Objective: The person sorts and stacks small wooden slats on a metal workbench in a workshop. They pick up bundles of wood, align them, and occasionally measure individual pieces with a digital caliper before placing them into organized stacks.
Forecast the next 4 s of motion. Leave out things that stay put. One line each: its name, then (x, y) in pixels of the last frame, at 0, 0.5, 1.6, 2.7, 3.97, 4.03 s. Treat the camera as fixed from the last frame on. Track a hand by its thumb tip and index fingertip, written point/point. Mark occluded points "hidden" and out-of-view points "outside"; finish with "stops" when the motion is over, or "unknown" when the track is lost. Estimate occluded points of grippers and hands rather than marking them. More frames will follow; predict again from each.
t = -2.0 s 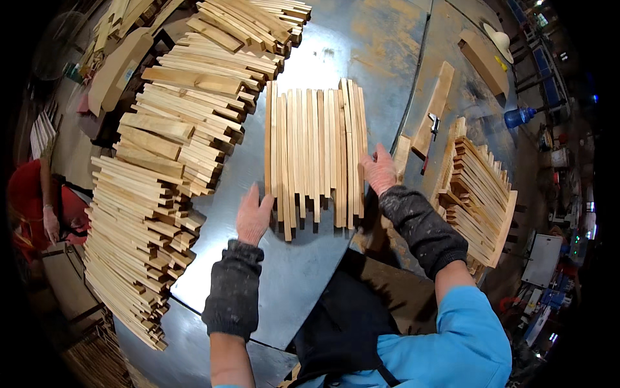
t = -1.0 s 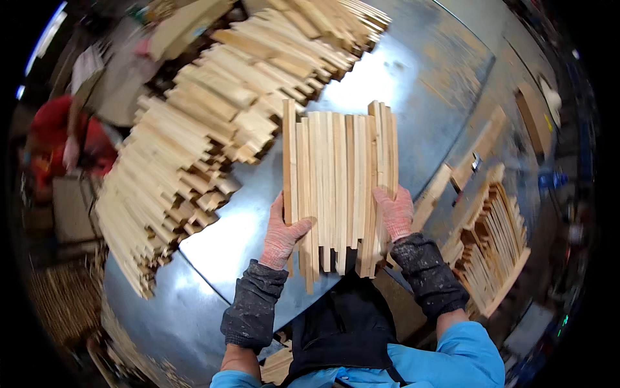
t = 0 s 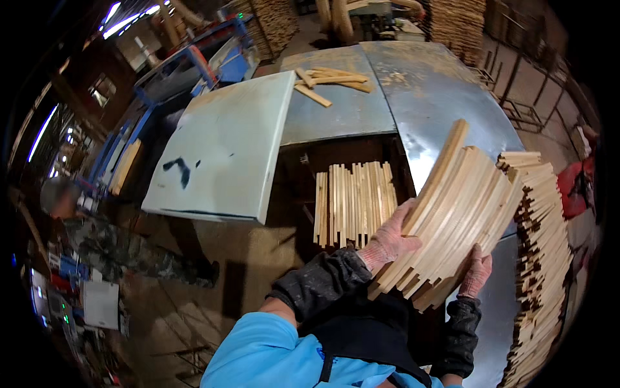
bundle of wooden slats: (453, 221) (362, 194) (252, 180) (258, 177) stops
left hand: (419, 243)/(418, 198) (334, 227)/(314, 197) (224, 189)/(221, 185) (223, 185)/(221, 180) (221, 190)/(220, 184) (225, 191)/(223, 187)
right hand: (478, 244)/(479, 243) (400, 197)/(408, 195) (261, 170)/(278, 167) (261, 166)/(274, 165) (204, 198)/(217, 180) (204, 197)/(217, 180)

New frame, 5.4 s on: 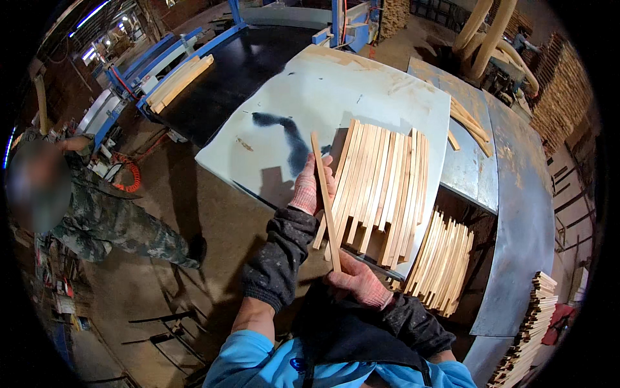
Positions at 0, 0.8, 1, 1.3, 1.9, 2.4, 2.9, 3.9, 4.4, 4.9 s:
single wooden slat: (325, 201) (318, 202) (321, 201) (322, 199) (329, 199) (338, 196) (339, 198) (342, 195) (343, 198) (351, 199)
left hand: (309, 153)/(330, 159) (303, 156)/(323, 162) (305, 153)/(325, 157) (308, 155)/(329, 156) (321, 158)/(338, 152) (337, 155)/(347, 151) (333, 163)/(347, 155) (336, 167)/(339, 160) (337, 181)/(344, 180) (343, 181)/(347, 174)
right hand: (330, 277)/(327, 251) (319, 273)/(316, 252) (321, 276)/(316, 250) (319, 278)/(316, 256) (322, 283)/(320, 255) (326, 278)/(325, 250) (328, 279)/(326, 254) (332, 275)/(330, 250) (335, 279)/(332, 254) (343, 278)/(338, 256)

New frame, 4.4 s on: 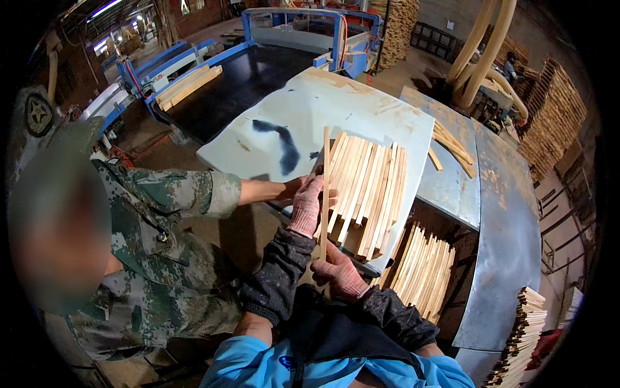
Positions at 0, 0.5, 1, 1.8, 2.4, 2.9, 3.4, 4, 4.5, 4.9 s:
single wooden slat: (325, 192) (332, 194) (327, 192) (297, 168) (299, 171) (298, 170) (300, 169) (299, 167) (300, 168) (303, 174)
left hand: (321, 177)/(328, 179) (326, 177)/(330, 174) (335, 181)/(326, 168) (301, 169)/(296, 169) (303, 172)/(298, 172) (302, 173)/(296, 173) (301, 172)/(297, 172) (301, 173)/(296, 170) (302, 171)/(298, 171) (303, 178)/(299, 175)
right hand: (313, 264)/(312, 242) (320, 263)/(317, 245) (316, 261)/(315, 242) (315, 276)/(312, 262) (315, 276)/(312, 263) (315, 278)/(311, 264) (313, 281)/(310, 265) (313, 283)/(310, 268) (310, 283)/(307, 266) (308, 281)/(304, 269)

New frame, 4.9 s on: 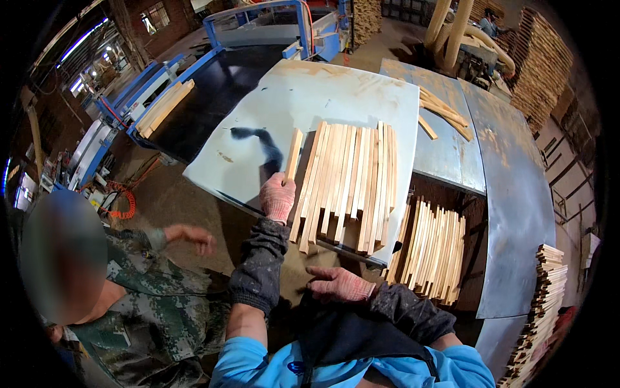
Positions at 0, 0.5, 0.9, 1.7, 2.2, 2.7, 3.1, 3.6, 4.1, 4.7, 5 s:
right hand: (312, 286)/(308, 272) (313, 285)/(308, 271) (315, 285)/(310, 271) (313, 288)/(310, 273) (313, 287)/(310, 273) (312, 289)/(307, 275) (312, 288)/(308, 275) (316, 241)/(313, 230) (288, 181)/(297, 165) (315, 240)/(313, 231) (313, 259)/(307, 249)

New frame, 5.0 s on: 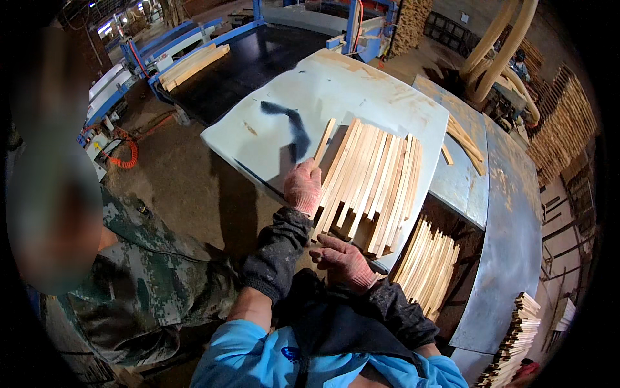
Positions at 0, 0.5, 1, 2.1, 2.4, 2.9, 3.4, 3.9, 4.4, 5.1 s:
single wooden slat: (317, 160) (314, 160) (312, 161) (294, 168) (294, 160) (375, 197) (390, 210) (391, 216) (388, 219) (386, 217)
left hand: (318, 169)/(313, 166) (317, 168)/(311, 166) (312, 169)/(307, 165) (286, 210)/(288, 210) (288, 207)/(292, 206) (354, 265)/(359, 235) (375, 283)/(382, 253) (387, 285)/(392, 258) (398, 286)/(396, 258) (393, 284)/(391, 257)
right hand: (324, 251)/(317, 239) (325, 263)/(319, 250) (321, 271)/(315, 256) (320, 269)/(312, 258) (319, 272)/(311, 258) (385, 218)/(392, 203) (406, 235)/(414, 219) (410, 236)/(416, 223) (405, 240)/(411, 226) (397, 248)/(405, 233)

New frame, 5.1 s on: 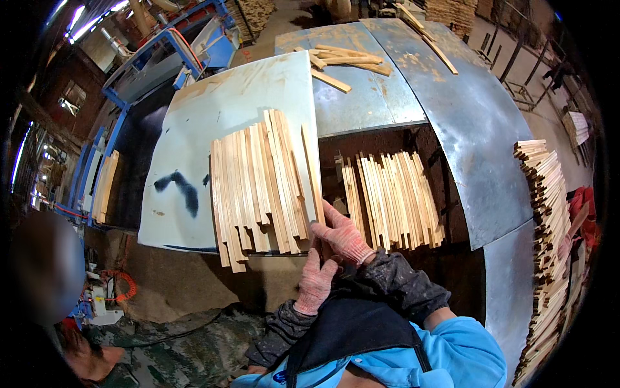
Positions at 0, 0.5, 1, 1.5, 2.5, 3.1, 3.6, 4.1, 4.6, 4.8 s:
bundle of wooden slats: (258, 186) (258, 186) (258, 186) (223, 171) (201, 185) stops
single wooden slat: (315, 189) (364, 149) (338, 89) stops
left hand: (336, 261)/(319, 236) (337, 271)/(338, 252) (248, 262)/(252, 242) (207, 184)/(190, 181) (384, 288)/(388, 277) (432, 308)/(430, 303) (462, 291)/(460, 283) (465, 291)/(455, 281) (447, 311)/(448, 300) (450, 309)/(450, 300)
right hand: (312, 227)/(318, 203) (357, 231)/(356, 208) (323, 163)/(329, 144) (245, 178)/(264, 167) (385, 304)/(378, 293) (419, 317)/(415, 305) (445, 313)/(446, 302) (458, 288)/(454, 280) (445, 303)/(441, 296) (449, 305)/(444, 298)

